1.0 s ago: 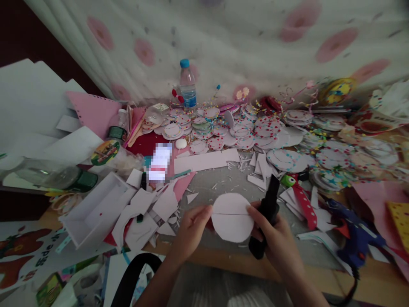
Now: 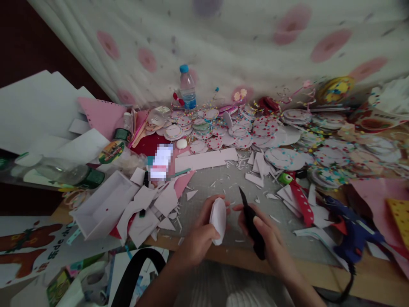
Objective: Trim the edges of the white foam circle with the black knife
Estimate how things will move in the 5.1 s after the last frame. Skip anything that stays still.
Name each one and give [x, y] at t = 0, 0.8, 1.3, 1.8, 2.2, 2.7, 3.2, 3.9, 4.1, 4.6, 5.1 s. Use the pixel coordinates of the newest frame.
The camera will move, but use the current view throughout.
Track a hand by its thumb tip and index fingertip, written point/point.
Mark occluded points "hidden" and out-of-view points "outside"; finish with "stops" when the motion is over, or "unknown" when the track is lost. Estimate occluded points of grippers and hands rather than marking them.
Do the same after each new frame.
white foam circle: [218, 220] [220, 207] [217, 208] [217, 204] [218, 204] [218, 211] [218, 206] [214, 201] stops
black utility knife: [252, 223] [246, 224] [254, 207] [240, 218] [240, 219] [265, 194] [241, 217] [261, 194] [260, 194] stops
left hand: [217, 239]/[223, 199] [225, 227]/[222, 189] [223, 228]/[220, 192] [224, 224]/[219, 191] [224, 224]/[219, 190] [222, 230]/[224, 195] [224, 228]/[222, 189] [215, 221]/[214, 187] stops
right hand: [250, 216]/[238, 213] [240, 232]/[238, 220] [251, 211]/[251, 203] [235, 225]/[233, 215] [236, 227]/[234, 215] [257, 201]/[259, 195] [238, 226]/[237, 211] [257, 196]/[256, 189] [253, 193]/[252, 187] stops

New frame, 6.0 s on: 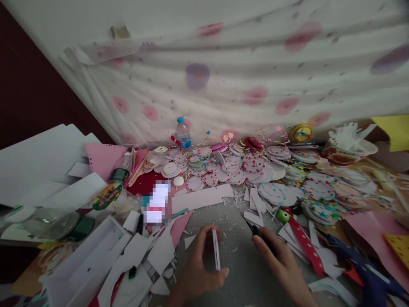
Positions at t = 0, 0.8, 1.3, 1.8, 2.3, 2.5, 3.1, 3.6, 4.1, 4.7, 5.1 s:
white foam circle: [216, 249] [220, 216] [222, 220] [224, 219] [226, 219] [226, 221] [226, 224] [227, 224] [227, 223] [221, 219] [206, 243]
black utility knife: [261, 237] [239, 227] [237, 233] [238, 232] [239, 232] [239, 234] [240, 233] [240, 233] [241, 230] [264, 214] [262, 220]
left hand: [222, 275]/[216, 229] [232, 232]/[227, 203] [230, 234]/[229, 204] [234, 235]/[231, 205] [236, 234]/[235, 207] [238, 240]/[238, 212] [238, 237]/[239, 215] [237, 235]/[240, 214] [238, 231]/[240, 213] [208, 204]/[229, 203] [194, 226]/[211, 221]
right hand: [254, 238]/[250, 232] [236, 231]/[236, 225] [233, 237]/[234, 228] [233, 237]/[235, 228] [235, 238]/[236, 227] [235, 240]/[235, 227] [236, 239]/[236, 228] [236, 238]/[235, 227] [236, 235]/[236, 225] [258, 215]/[257, 215] [252, 219]/[255, 217]

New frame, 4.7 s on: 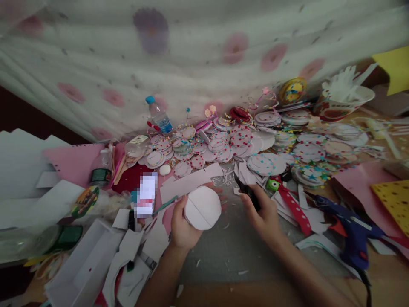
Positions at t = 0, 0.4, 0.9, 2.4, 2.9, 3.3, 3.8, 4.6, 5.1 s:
white foam circle: [203, 208] [186, 238] [197, 244] [206, 220] [204, 222] [204, 225] [203, 225] [202, 224] [196, 221]
black utility knife: [248, 193] [247, 198] [224, 223] [223, 225] [220, 226] [222, 221] [220, 230] [220, 229] [238, 200]
left hand: [187, 195]/[210, 188] [172, 223]/[190, 213] [204, 243]/[200, 219] [214, 230]/[202, 202] [212, 231]/[198, 203] [211, 232]/[197, 204] [214, 235]/[197, 206] [212, 235]/[197, 206] [196, 213]/[193, 205]
right hand: [242, 195]/[242, 194] [237, 200]/[240, 196] [220, 231]/[218, 222] [223, 230]/[224, 220] [220, 230]/[220, 222] [223, 224]/[225, 216] [218, 236]/[218, 227] [220, 234]/[219, 226] [234, 204]/[236, 200]

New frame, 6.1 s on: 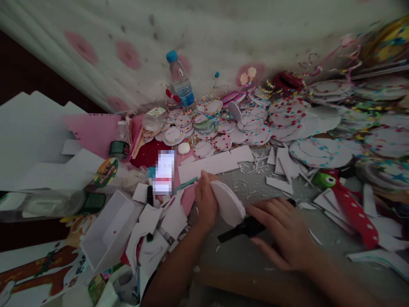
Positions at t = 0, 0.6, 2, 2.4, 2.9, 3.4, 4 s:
white foam circle: [228, 204] [244, 193] [225, 207] [230, 213] [226, 212] [227, 212] [220, 207]
black utility knife: [252, 226] [270, 203] [255, 216] [256, 213] [257, 213] [257, 211] [265, 205]
left hand: [202, 170]/[218, 189] [266, 224]/[234, 161] [241, 222]/[228, 191] [245, 228]/[234, 196] [241, 227]/[229, 194] [242, 229]/[230, 195] [227, 213]/[216, 186]
right hand: [251, 233]/[241, 211] [258, 205]/[254, 188] [255, 225]/[250, 210] [257, 221]/[252, 208] [256, 221]/[253, 208] [258, 219]/[254, 205] [261, 210]/[260, 200]

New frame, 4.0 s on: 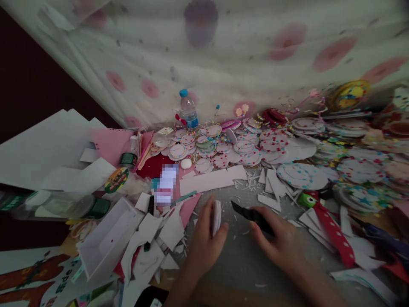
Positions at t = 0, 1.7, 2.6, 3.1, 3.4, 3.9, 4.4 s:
white foam circle: [216, 218] [212, 231] [228, 224] [226, 230] [226, 235] [225, 232] [223, 230]
black utility knife: [254, 217] [269, 207] [246, 230] [256, 212] [257, 212] [260, 209] [259, 209]
left hand: [222, 224]/[213, 199] [214, 247]/[220, 217] [233, 245]/[234, 210] unknown
right hand: [250, 221]/[250, 213] [261, 211]/[262, 205] [244, 235]/[242, 222] [251, 218]/[254, 211] [253, 213]/[256, 211] stops

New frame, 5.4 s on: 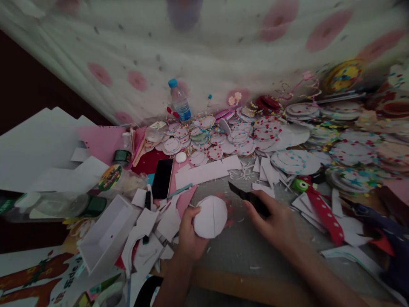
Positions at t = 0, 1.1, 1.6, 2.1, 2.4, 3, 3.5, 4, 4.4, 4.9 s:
white foam circle: [210, 217] [225, 215] [225, 216] [226, 217] [226, 217] [227, 222] [235, 229] [224, 217] [225, 218] [225, 221]
black utility knife: [251, 199] [240, 225] [240, 222] [241, 221] [241, 220] [260, 198] [246, 205] [239, 216] [236, 222] [236, 221]
left hand: [201, 204]/[220, 197] [231, 222]/[232, 197] [230, 221]/[232, 198] [230, 220]/[233, 198] [230, 217]/[234, 198] [228, 218]/[232, 200] [231, 223]/[248, 220] [235, 241]/[236, 212] [233, 222]/[235, 206] [231, 221]/[230, 209]
right hand: [245, 202]/[247, 200] [237, 229]/[234, 215] [236, 227]/[236, 213] [236, 225]/[237, 210] [237, 223]/[238, 210] [251, 203]/[253, 198] [240, 211]/[243, 205] [237, 221]/[235, 211] [237, 227]/[232, 215] [235, 225]/[234, 218]

